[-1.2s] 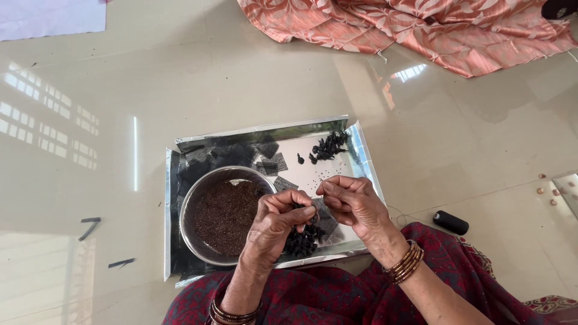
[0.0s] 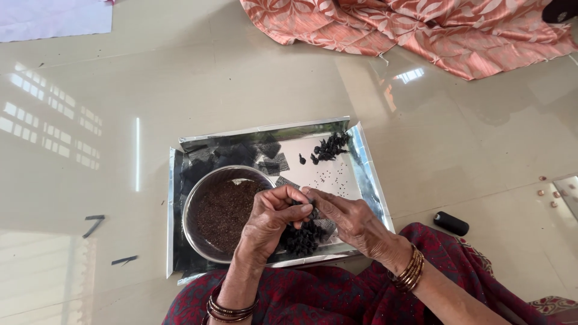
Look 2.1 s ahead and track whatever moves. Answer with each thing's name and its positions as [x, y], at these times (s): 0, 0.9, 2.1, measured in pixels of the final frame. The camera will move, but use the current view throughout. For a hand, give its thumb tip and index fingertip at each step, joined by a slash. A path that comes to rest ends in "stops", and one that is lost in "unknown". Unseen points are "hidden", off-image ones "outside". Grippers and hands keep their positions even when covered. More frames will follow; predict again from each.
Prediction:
small black mesh seed pouch: [312, 212] [299, 202] [310, 224]
thin black thread: [309, 198] [320, 192] hidden
left hand: [308, 207]/[306, 204] [295, 197]/[296, 197] [305, 224]/[306, 217]
right hand: [339, 217]/[307, 190] [360, 190]/[353, 190] [318, 226]/[323, 232]

